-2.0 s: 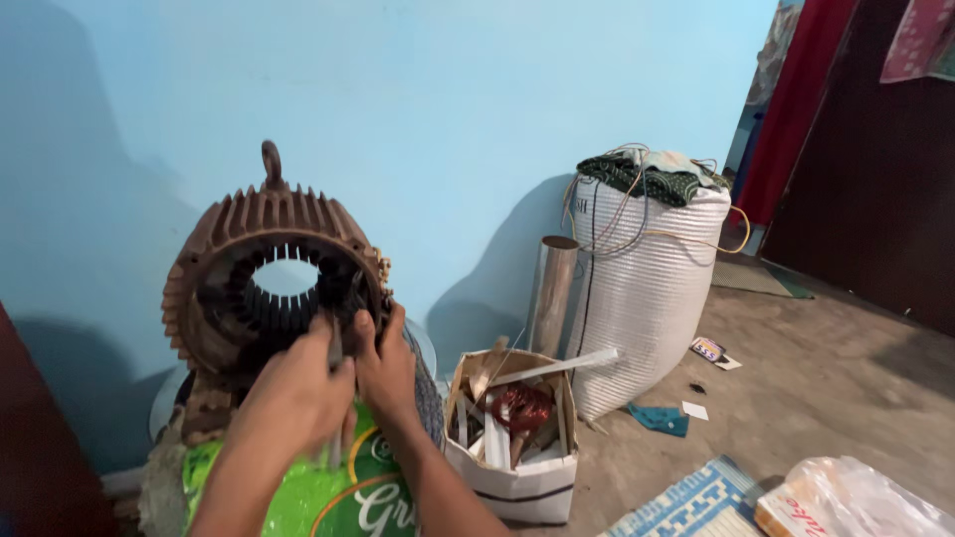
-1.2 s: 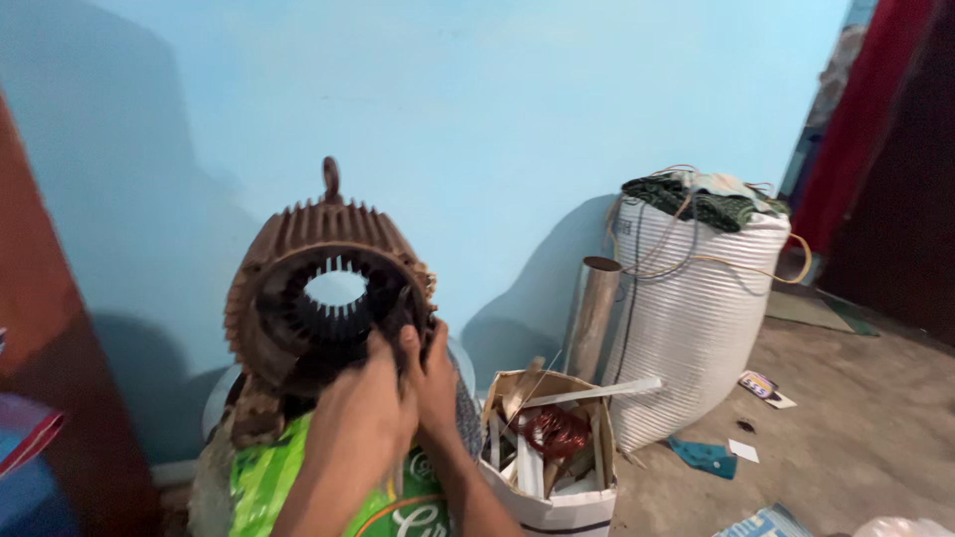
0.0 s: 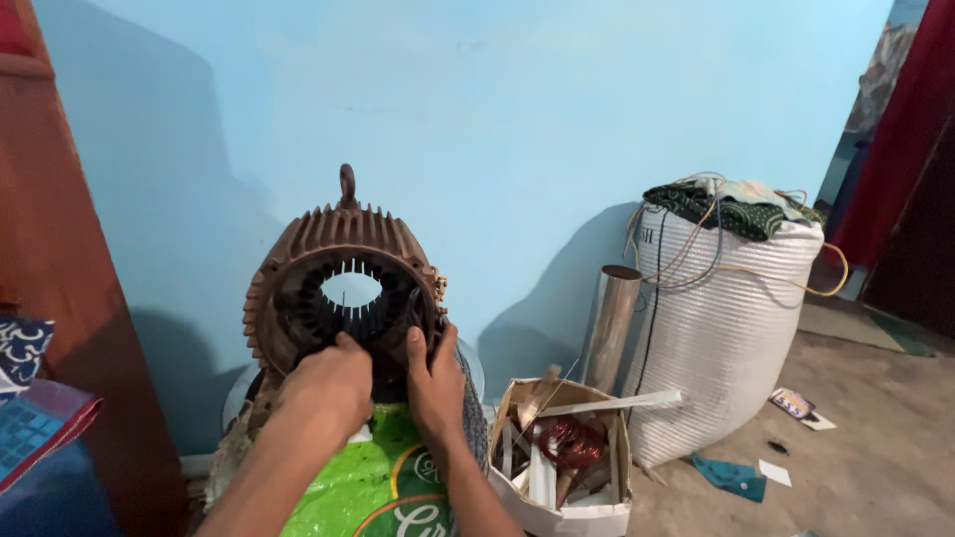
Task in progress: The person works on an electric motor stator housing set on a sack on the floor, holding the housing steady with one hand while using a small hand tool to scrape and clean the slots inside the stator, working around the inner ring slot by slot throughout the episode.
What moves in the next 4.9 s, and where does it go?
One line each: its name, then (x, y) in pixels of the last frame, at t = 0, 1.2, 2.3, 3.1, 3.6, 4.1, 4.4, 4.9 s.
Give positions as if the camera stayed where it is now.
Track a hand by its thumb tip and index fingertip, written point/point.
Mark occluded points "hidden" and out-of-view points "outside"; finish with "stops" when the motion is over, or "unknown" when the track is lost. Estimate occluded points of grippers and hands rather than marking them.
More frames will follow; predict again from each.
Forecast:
flat metal scraper blade with black grip: (346, 322) (375, 337) (326, 339) (286, 288) (276, 264) (269, 272) (269, 276) (251, 250)
left hand: (345, 393)/(334, 327) (385, 384)/(362, 342) (344, 385)/(335, 362) (298, 324)/(302, 317) (292, 309)/(280, 288) (276, 320)/(283, 306) (277, 321)/(277, 306) (258, 296)/(263, 287)
right hand: (415, 333)/(440, 322) (432, 334)/(458, 321) (399, 335)/(421, 328) (349, 285)/(370, 284) (339, 273)/(360, 274) (338, 269)/(363, 268) (340, 269)/(364, 269) (329, 266)/(353, 269)

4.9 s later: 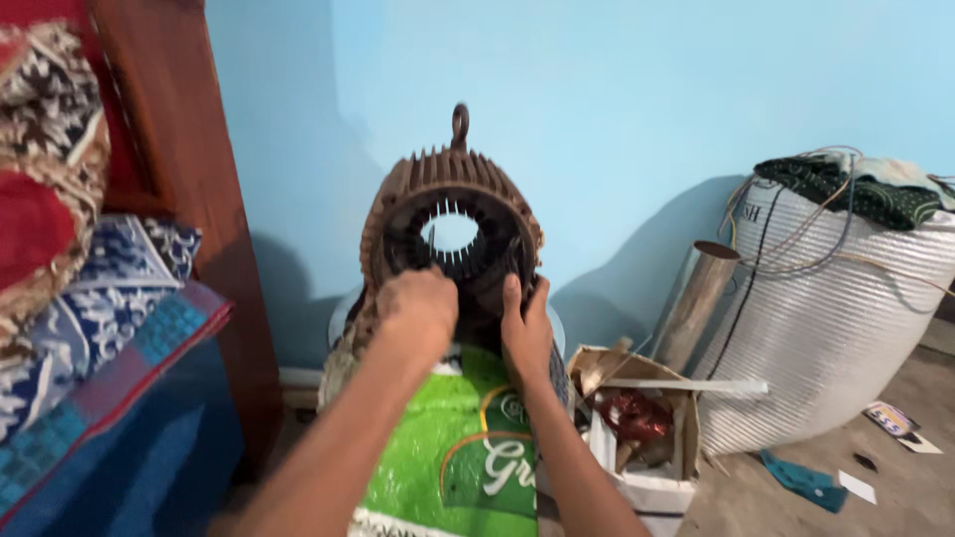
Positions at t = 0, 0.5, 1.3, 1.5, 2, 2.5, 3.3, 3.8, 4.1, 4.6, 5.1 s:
flat metal scraper blade with black grip: (431, 257) (423, 324) (471, 340) (480, 271) (503, 292) (505, 322) (510, 312) (507, 327) (502, 299) (507, 322) (505, 298)
left hand: (441, 314)/(439, 299) (402, 403)/(397, 330) (460, 417)/(440, 373) (500, 311)/(481, 307) (532, 330)/(492, 293) (517, 351)/(490, 321) (531, 352)/(506, 331) (525, 368)/(496, 307) (524, 355)/(500, 314) (527, 375)/(496, 318) (526, 371)/(497, 313)
right hand: (512, 279)/(527, 277) (517, 288)/(530, 286) (532, 289)/(544, 285) (538, 293)/(549, 286) (550, 306)/(556, 301) (552, 312)/(563, 306) stops

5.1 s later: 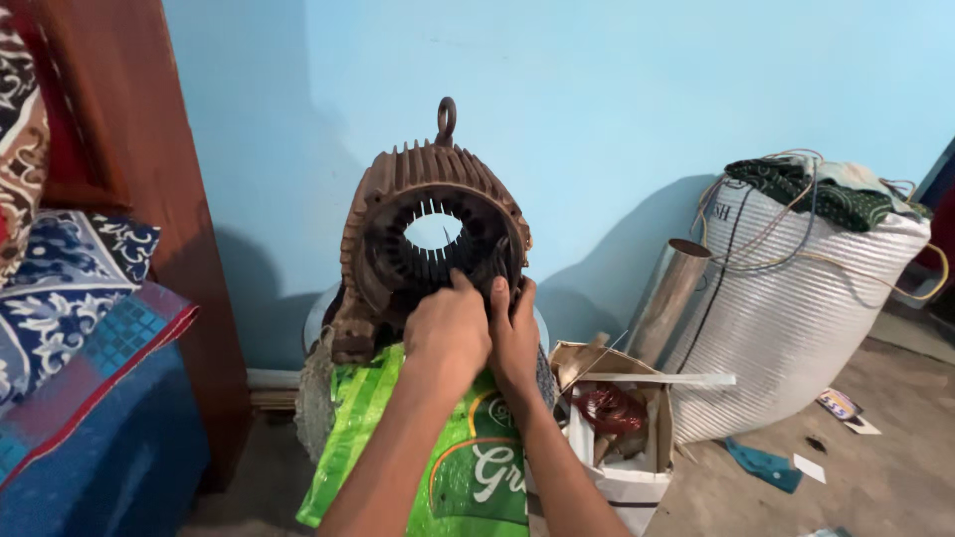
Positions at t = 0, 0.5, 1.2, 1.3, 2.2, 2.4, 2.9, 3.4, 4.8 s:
flat metal scraper blade with black grip: (454, 265) (449, 266) (454, 262) (457, 265) (428, 258) (436, 282) (433, 290) (427, 265) (429, 297)
left hand: (472, 335)/(446, 281) (469, 324)/(445, 280) (478, 305)/(452, 286) (478, 316)/(452, 284) (429, 308)/(422, 273) (439, 344)/(429, 304) (437, 343)/(427, 290) (430, 331)/(423, 281) (439, 353)/(432, 320)

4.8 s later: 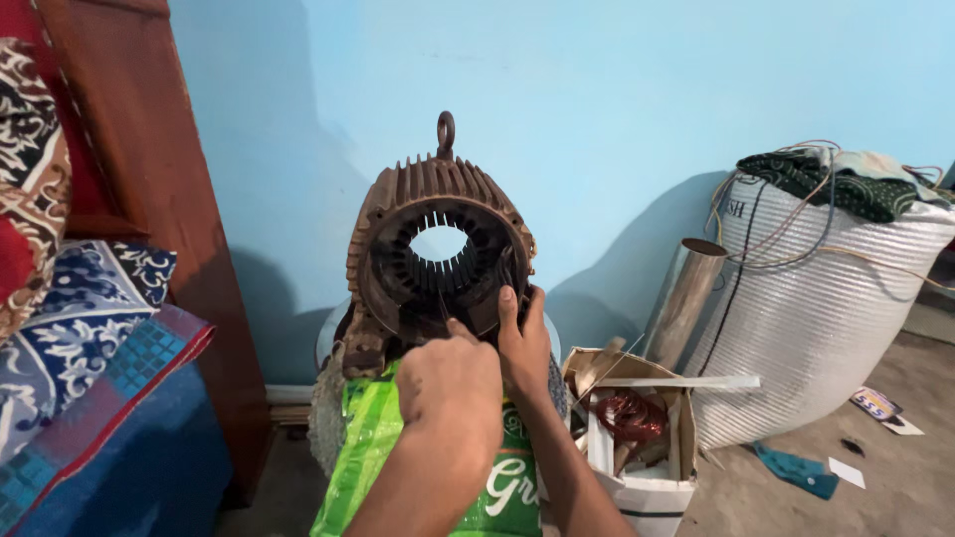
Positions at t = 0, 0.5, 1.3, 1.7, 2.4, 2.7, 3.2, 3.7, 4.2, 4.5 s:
flat metal scraper blade with black grip: (446, 313) (424, 318) (444, 283) (440, 283) (417, 275) (455, 266) (458, 291) (453, 269) stops
left hand: (459, 369)/(450, 335) (402, 402)/(405, 338) (456, 349)/(444, 309) (457, 342)/(450, 322) (411, 338)/(405, 306) (475, 330)/(443, 280) (487, 329)/(452, 287) (485, 321)/(457, 303) (478, 319)/(449, 290) (482, 315)/(462, 305)

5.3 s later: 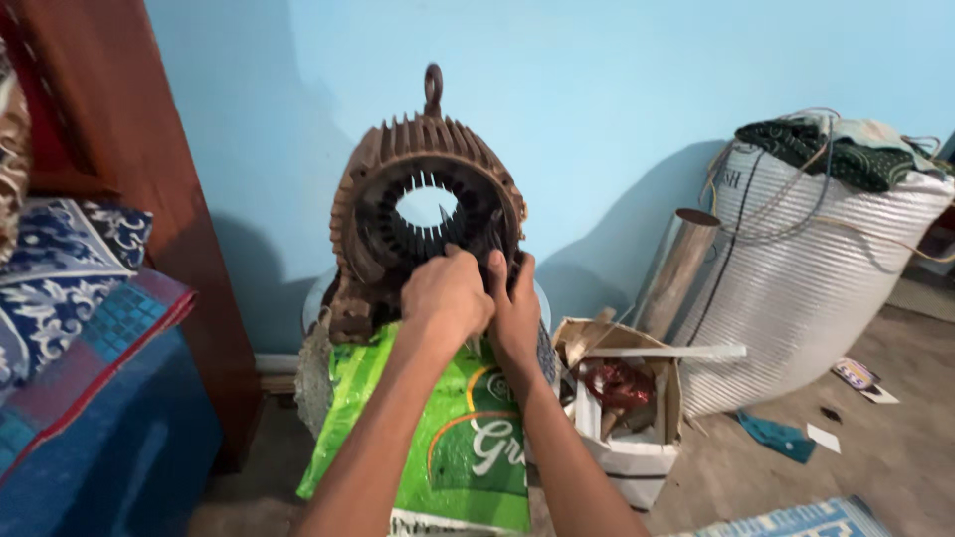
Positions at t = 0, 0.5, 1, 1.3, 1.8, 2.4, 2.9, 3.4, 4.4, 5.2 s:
flat metal scraper blade with black grip: (451, 242) (450, 258) (451, 271) (452, 253) (449, 229) (470, 258) (461, 246) (450, 269) (484, 299) (466, 271)
left hand: (476, 300)/(446, 267) (479, 302)/(444, 261) (465, 349)/(442, 280) (481, 309)/(440, 256) (487, 281)/(449, 251) (494, 286)/(452, 249) (492, 289)/(459, 270) (461, 296)/(442, 265) (497, 323)/(456, 259) (488, 289)/(454, 265)

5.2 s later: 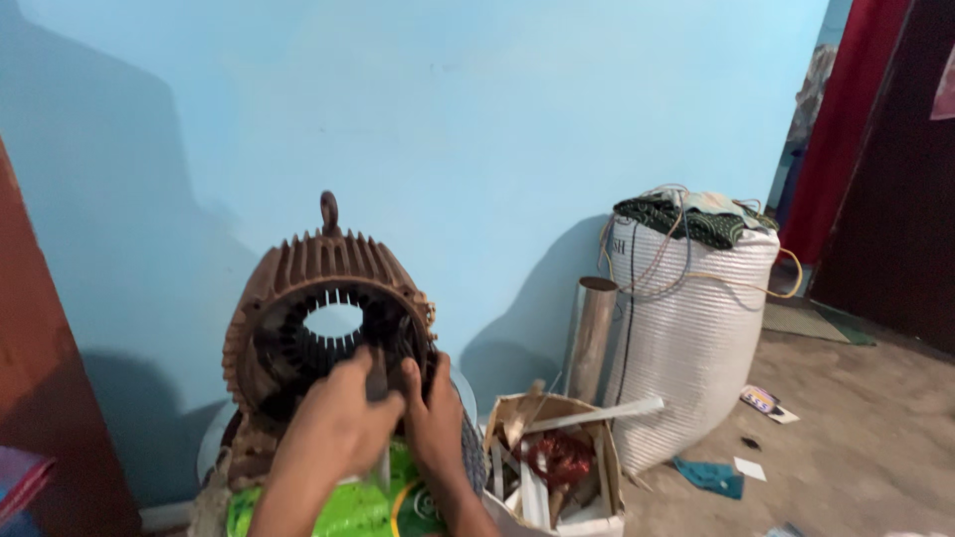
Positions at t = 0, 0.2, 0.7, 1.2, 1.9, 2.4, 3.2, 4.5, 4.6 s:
flat metal scraper blade with black grip: (378, 376) (388, 366) (408, 389) (331, 419) (383, 341) (382, 365) (323, 448) (312, 363) (313, 365)
left hand: (399, 391)/(367, 371) (416, 365)/(382, 372) (415, 368)/(381, 366) (351, 474)/(316, 413) (411, 349)/(380, 348) (398, 351)/(396, 332) (333, 460)/(316, 416) (238, 383)/(228, 378) (237, 380)/(242, 382)
right hand: (408, 362)/(424, 361) (408, 361)/(424, 358) (403, 366)/(428, 353) (406, 354)/(425, 349) (408, 363)/(428, 346) (406, 362)/(419, 355) (364, 473)/(371, 437) (304, 391)/(307, 373) (301, 390)/(301, 369)

